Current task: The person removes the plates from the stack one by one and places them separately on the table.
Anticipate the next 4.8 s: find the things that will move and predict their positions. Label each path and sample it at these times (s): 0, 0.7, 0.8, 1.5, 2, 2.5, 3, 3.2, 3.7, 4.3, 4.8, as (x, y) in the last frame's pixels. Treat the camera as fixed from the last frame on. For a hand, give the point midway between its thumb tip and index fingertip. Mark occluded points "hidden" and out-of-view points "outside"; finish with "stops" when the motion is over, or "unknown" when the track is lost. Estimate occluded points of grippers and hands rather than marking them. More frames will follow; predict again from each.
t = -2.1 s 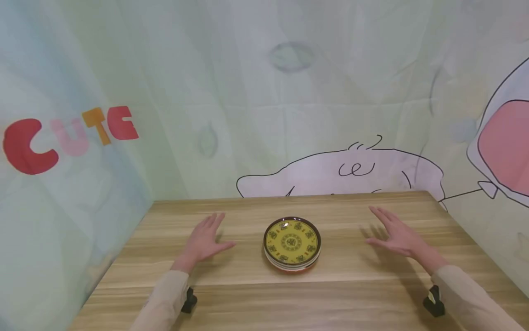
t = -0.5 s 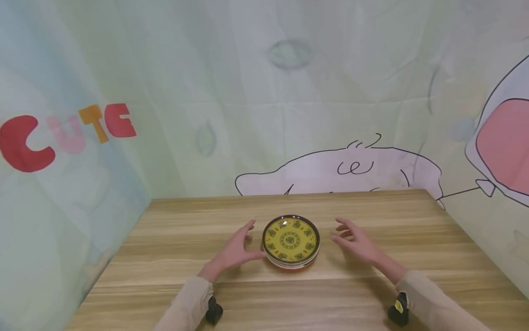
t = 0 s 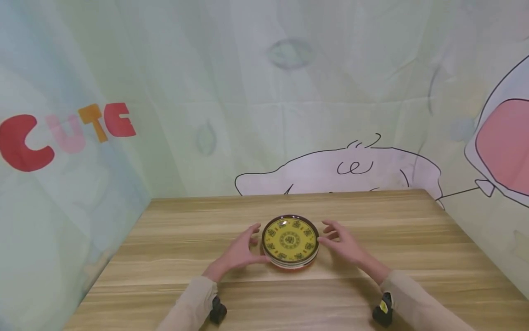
yellow patterned plate with dark rim: (290, 239) (291, 239) (291, 239) (292, 239) (295, 238) (297, 238) (300, 237) (301, 236) (311, 229) (336, 223) (348, 226)
right hand: (309, 228) (301, 231) (300, 231) (302, 231) (305, 229) (307, 227) (310, 226) (312, 225) (323, 219) (347, 216) (359, 221)

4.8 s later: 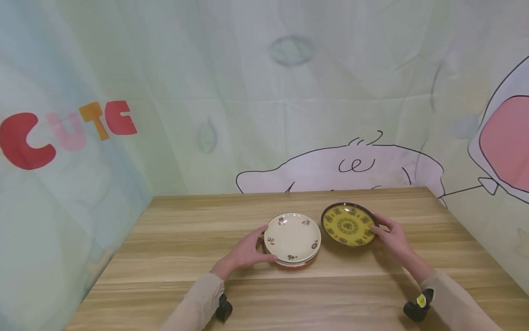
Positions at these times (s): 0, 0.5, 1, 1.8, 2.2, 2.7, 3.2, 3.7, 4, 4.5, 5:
yellow patterned plate with dark rim: (350, 224) (346, 231) (347, 234) stops
right hand: (361, 218) (359, 225) (359, 229) (358, 231) (357, 231) (359, 230) (358, 222) (336, 220) (323, 220) (306, 229) (303, 231)

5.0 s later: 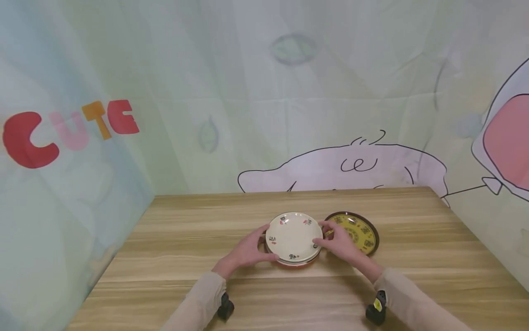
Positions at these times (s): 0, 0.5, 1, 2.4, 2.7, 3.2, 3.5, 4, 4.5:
cream plate with floral rim: (294, 236) (295, 236) (298, 237) (318, 231) (330, 227) (351, 220) (363, 222) (386, 224) (405, 229)
right hand: (305, 231) (307, 230) (310, 229) (332, 223) (343, 220) (365, 216) (376, 219) (399, 223) (421, 232)

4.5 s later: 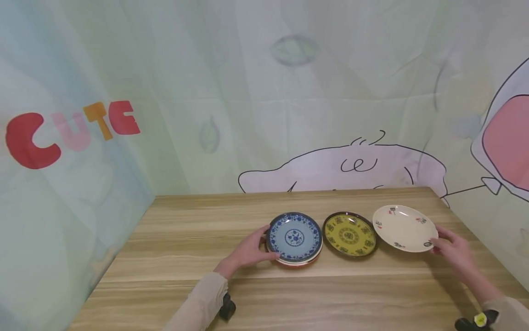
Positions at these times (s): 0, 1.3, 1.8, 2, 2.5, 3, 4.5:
cream plate with floral rim: (405, 229) (412, 237) stops
right hand: (421, 231) (427, 242) (427, 242) (429, 241) (415, 218) (356, 213) (311, 229)

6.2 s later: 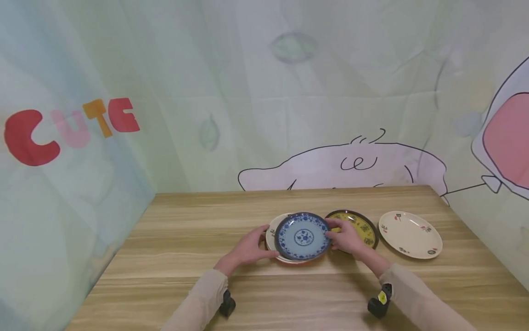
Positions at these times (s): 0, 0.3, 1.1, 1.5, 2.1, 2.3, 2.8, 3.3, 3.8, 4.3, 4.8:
blue patterned plate: (303, 236) (307, 236) (334, 244) (349, 263) (366, 282) (366, 287) (368, 292) stops
right hand: (314, 225) (318, 225) (345, 232) (358, 244) (370, 258) (371, 262) (372, 266) (370, 265) (371, 261) (356, 242) (327, 235)

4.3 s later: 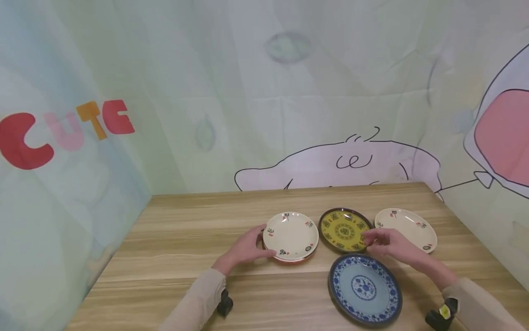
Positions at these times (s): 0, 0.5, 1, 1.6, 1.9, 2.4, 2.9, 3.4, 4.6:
cream plate with floral rim: (290, 235) (290, 235) (290, 235) (290, 235) (290, 235) (287, 233) (289, 233) (286, 235) (251, 234)
left hand: (263, 236) (262, 236) (263, 236) (262, 237) (262, 236) (262, 234) (259, 232) (257, 230) (224, 226)
right hand: (353, 239) (324, 234) (312, 233) (305, 233) stops

